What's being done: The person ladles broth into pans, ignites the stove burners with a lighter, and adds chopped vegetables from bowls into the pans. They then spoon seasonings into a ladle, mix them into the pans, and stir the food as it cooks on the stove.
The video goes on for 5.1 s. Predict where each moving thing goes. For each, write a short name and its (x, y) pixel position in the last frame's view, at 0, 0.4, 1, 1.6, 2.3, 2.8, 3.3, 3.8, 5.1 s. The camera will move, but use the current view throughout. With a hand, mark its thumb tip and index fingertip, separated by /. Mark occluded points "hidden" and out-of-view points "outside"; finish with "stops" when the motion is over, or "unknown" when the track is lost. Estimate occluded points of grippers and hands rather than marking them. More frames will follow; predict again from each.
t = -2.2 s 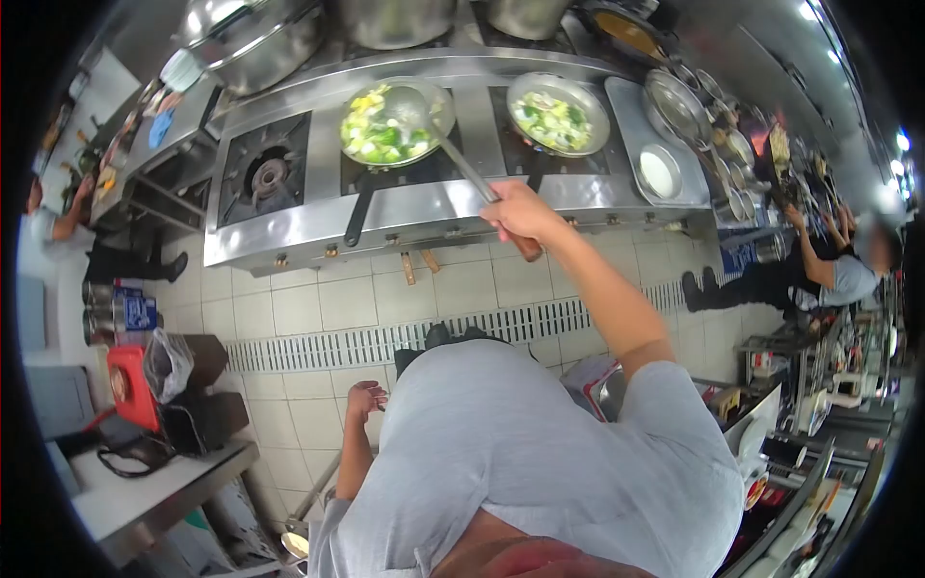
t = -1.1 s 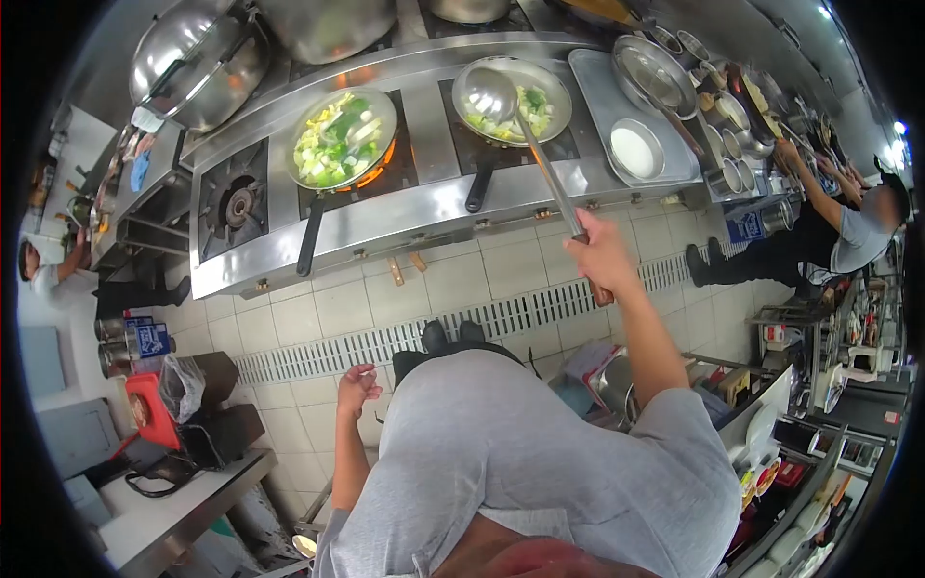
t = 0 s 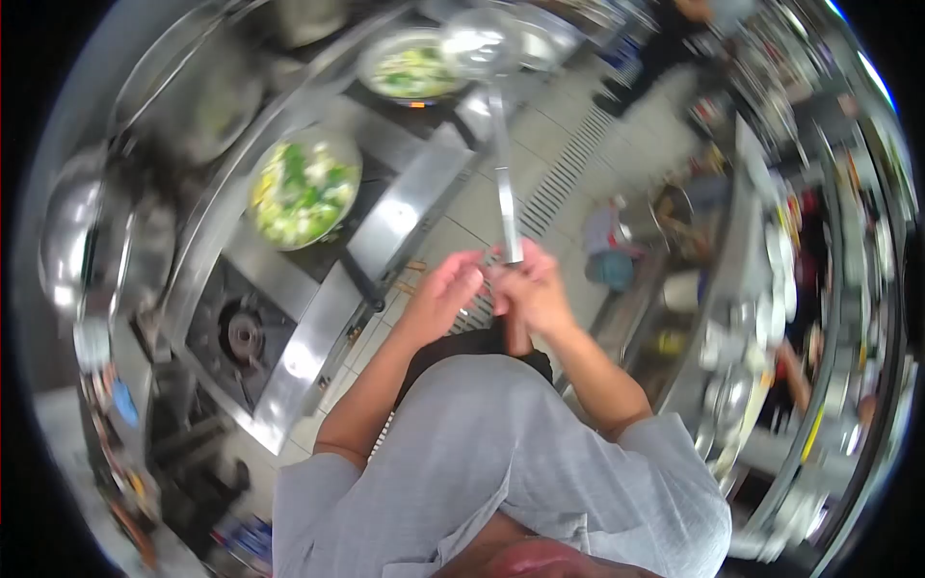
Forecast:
long steel ladle with wooden handle: (504, 181) (562, 325) (586, 480) (593, 502) (587, 518) (583, 529) (585, 525) (581, 531) (573, 553)
small long-handled metal spoon: hidden (551, 414) (578, 550) (578, 561) (572, 552) (581, 562) (571, 549) (580, 564) outside
left hand: (476, 275)/(484, 258) (538, 367)/(540, 362) (547, 497)/(544, 489) (559, 507)/(558, 499) (559, 523)/(556, 514) (558, 531)/(557, 525) (558, 529)/(556, 523) (559, 532)/(556, 526) (558, 548)/(557, 543)
right hand: (492, 272)/(491, 250) (553, 437)/(553, 421) (573, 560)/(571, 563) (567, 574)/(563, 573) (560, 565)/(557, 563) (569, 576)/(567, 575) (561, 563)/(558, 561) outside/(563, 577) outside

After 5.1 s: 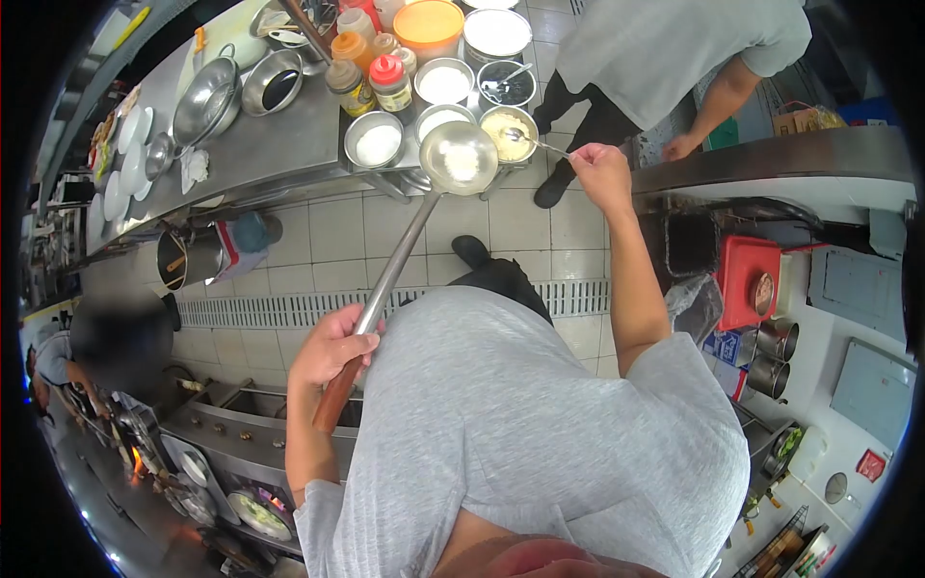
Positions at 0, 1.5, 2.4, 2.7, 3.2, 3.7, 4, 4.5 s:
long steel ladle with wooden handle: (400, 257) (316, 325) (328, 306) (325, 312) (326, 303) (296, 350) (259, 426) (297, 542)
small long-handled metal spoon: (542, 144) (393, 138) (387, 136) (388, 148) (379, 142) (352, 168) hidden hidden
left hand: (377, 340)/(380, 331) (339, 398)/(342, 389) (345, 379)/(349, 371) (346, 387)/(350, 378) (347, 378)/(350, 371) (335, 398)/(344, 388) (300, 427)/(301, 419) (298, 516)/(301, 506)
right hand: (574, 156)/(577, 158) (413, 127)/(420, 128) (412, 125)/(417, 126) (408, 137)/(411, 136) (418, 124)/(423, 126) (365, 187)/(368, 172) (318, 433)/(323, 427) (313, 528)/(312, 527)

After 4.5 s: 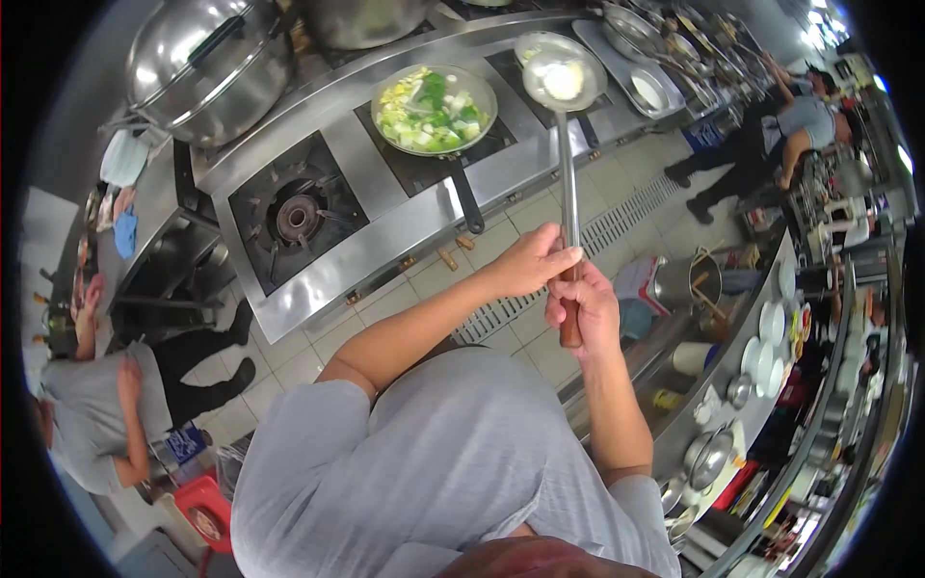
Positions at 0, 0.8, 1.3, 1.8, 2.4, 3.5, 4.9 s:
long steel ladle with wooden handle: (568, 188) (519, 146) (548, 114) (517, 140) (536, 120) stops
left hand: (574, 253)/(565, 250) (405, 389)/(406, 397) (404, 383)/(408, 388) (401, 387)/(403, 392) (398, 382)/(401, 388) (396, 384)/(400, 391) (432, 331)/(429, 334)
right hand: (563, 286)/(559, 266) (562, 183)/(545, 179) (597, 182)/(598, 172) (562, 182)/(552, 176) (589, 190)/(591, 184) (576, 192)/(577, 185) (588, 201)/(586, 181)

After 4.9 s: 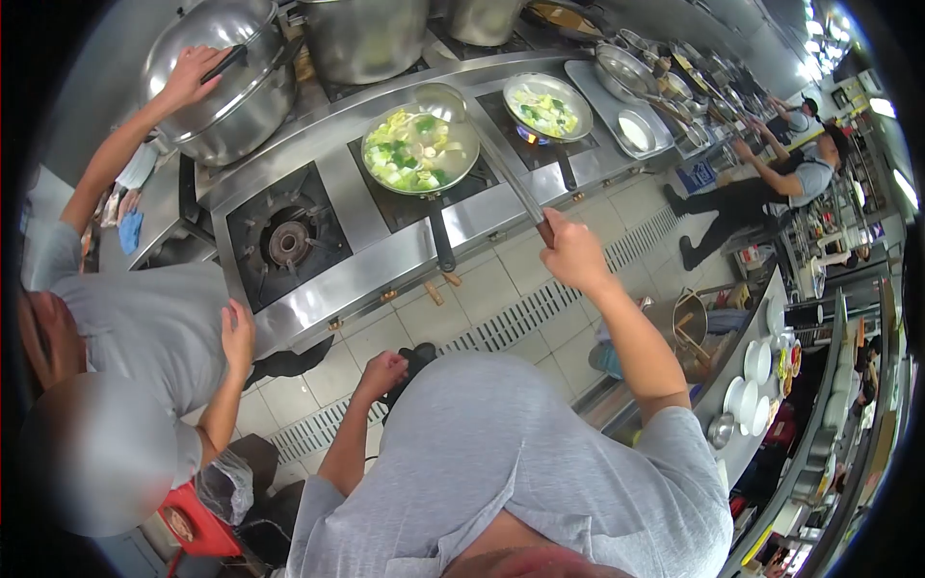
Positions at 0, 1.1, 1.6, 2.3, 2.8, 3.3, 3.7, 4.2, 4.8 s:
long steel ladle with wooden handle: (502, 169) (575, 393) (547, 520) (547, 528) (545, 539) (533, 550) (529, 555) (525, 561) (516, 572)
small long-handled metal spoon: hidden outside (547, 565) (543, 563) (544, 573) outside outside outside outside
left hand: (403, 361)/(402, 364) (513, 418)/(524, 408) (512, 522)/(511, 515) (516, 528)/(515, 520) (517, 538)/(514, 530) (511, 545)/(506, 537) (509, 550)/(503, 542) (509, 555)/(502, 547) (506, 565)/(498, 557)
right hand: (549, 244)/(549, 225) (548, 542)/(554, 544) (535, 568)/(531, 568) (532, 570)/(529, 567) outside outside outside outside outside

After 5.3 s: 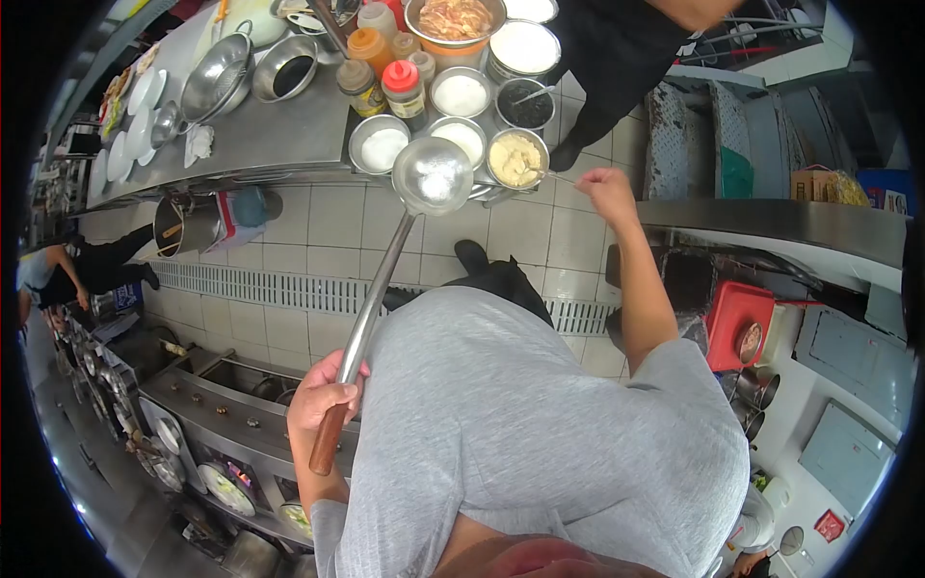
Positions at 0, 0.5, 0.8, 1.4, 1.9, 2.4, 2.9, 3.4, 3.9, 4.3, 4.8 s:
long steel ladle with wooden handle: (377, 289) (409, 275) (386, 289) (204, 375) (160, 425) (168, 466) (183, 473) (181, 475) (187, 471) (185, 483) (175, 479)
small long-handled metal spoon: (554, 176) (564, 166) (550, 174) hidden hidden hidden hidden hidden hidden (507, 234) (507, 234)
left hand: (352, 387)/(365, 372) (368, 367)/(383, 355) (350, 398)/(369, 381) (223, 386)/(231, 370) (140, 454)/(139, 445) unknown
right hand: (580, 183)/(581, 186) (603, 183)/(602, 185) (575, 181)/(578, 185) (255, 364)/(261, 358) (171, 404)/(169, 401) (162, 438)/(165, 438) (173, 449)/(176, 448) (169, 442)/(171, 443) (171, 437)/(171, 441) (164, 460)/(170, 459) (160, 444)/(157, 444)

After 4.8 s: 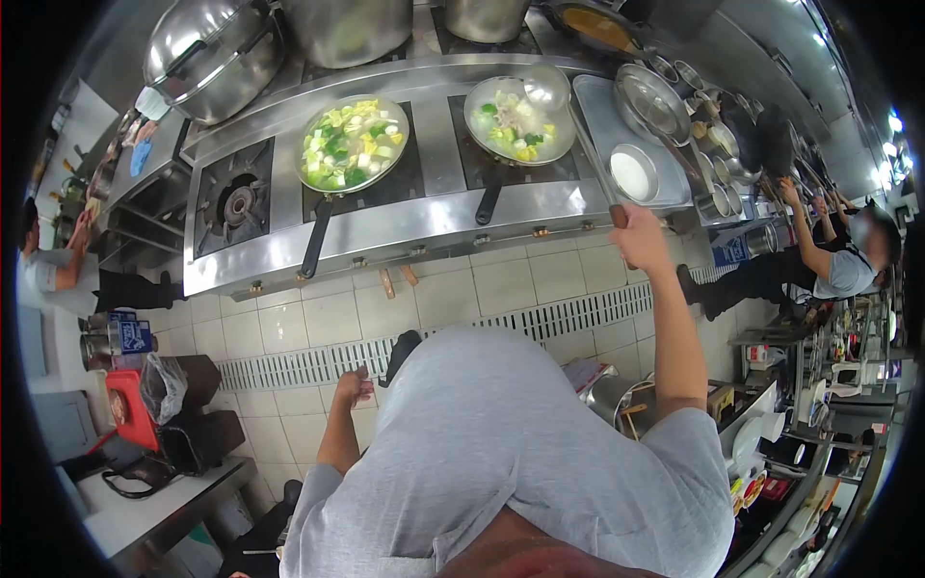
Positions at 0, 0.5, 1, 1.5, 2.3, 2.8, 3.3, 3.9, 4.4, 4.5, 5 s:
long steel ladle with wooden handle: (593, 159) (569, 178) (589, 165) (557, 177) (566, 164) (578, 141) (427, 148) (402, 179) (405, 154) (405, 149) (387, 172)
left hand: (363, 365)/(369, 375) (366, 380)/(372, 391) (365, 380)/(371, 390) (368, 377)/(372, 387) (367, 377)/(372, 387) (369, 387)/(373, 396) (362, 386)/(369, 394) (359, 403)/(366, 408) stops
right hand: (616, 233)/(623, 228) (602, 214)/(594, 215) (613, 238)/(616, 232) (593, 249)/(587, 207) (606, 234)/(595, 191) (620, 247)/(611, 197) (500, 217)/(471, 168) (449, 202)/(441, 178) (460, 205)/(449, 165) (467, 209)/(452, 163) (468, 234)/(431, 189)

